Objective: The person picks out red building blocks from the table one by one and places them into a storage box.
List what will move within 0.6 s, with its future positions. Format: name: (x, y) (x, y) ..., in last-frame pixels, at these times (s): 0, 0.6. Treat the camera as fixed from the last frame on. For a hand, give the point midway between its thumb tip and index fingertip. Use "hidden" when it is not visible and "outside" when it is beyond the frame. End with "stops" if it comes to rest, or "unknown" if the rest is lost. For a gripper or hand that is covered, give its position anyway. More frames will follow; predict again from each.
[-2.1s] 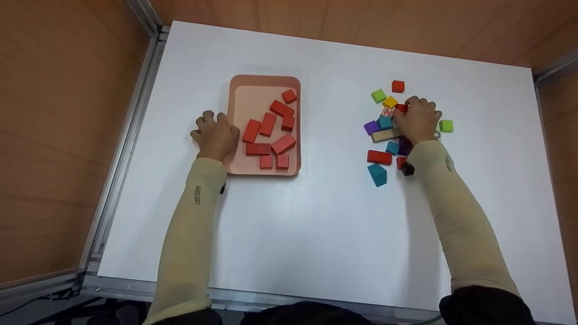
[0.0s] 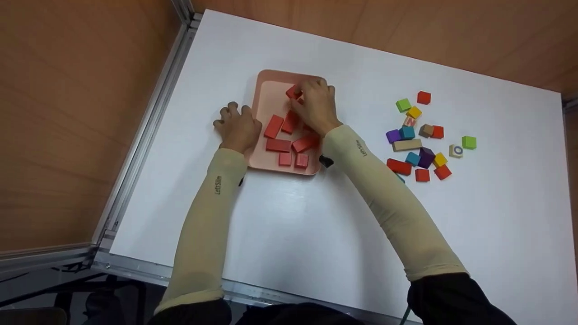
red cube: (294, 92) (280, 108)
right hand: (289, 97) (275, 111)

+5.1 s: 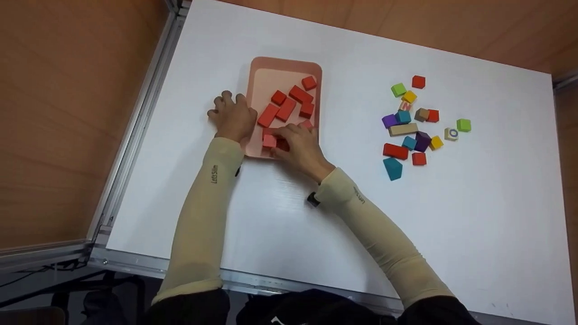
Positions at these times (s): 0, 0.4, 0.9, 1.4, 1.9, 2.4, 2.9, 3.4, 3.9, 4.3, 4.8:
red cube: (419, 159) (419, 159) (419, 159) (419, 159) (419, 159) (420, 158) (414, 150) (362, 130) (293, 125) (262, 138) (253, 145)
right hand: (268, 143) (265, 146) (280, 140) (363, 136) (419, 149) (415, 158) (408, 148) (356, 131) (287, 126) (255, 138) (246, 145)

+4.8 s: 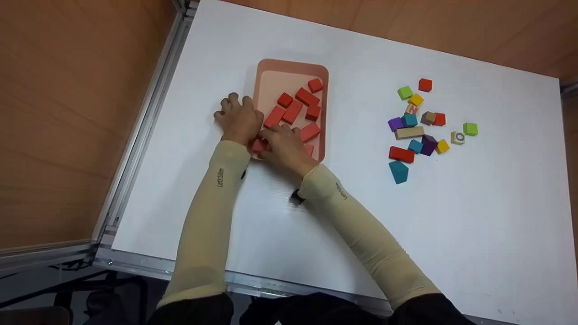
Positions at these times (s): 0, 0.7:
right hand: (253, 146) (312, 118)

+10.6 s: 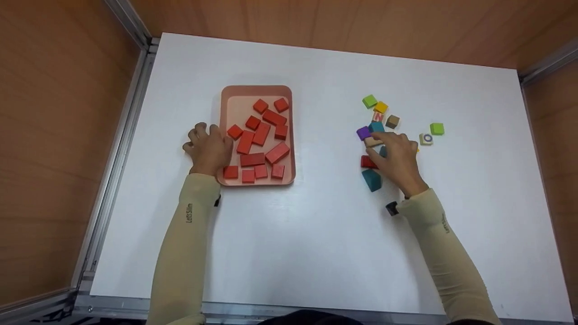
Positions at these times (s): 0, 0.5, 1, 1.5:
long red rectangular block: (369, 162) (372, 163) (372, 156) (318, 121)
right hand: (364, 143) (375, 163) (375, 158) (325, 122)

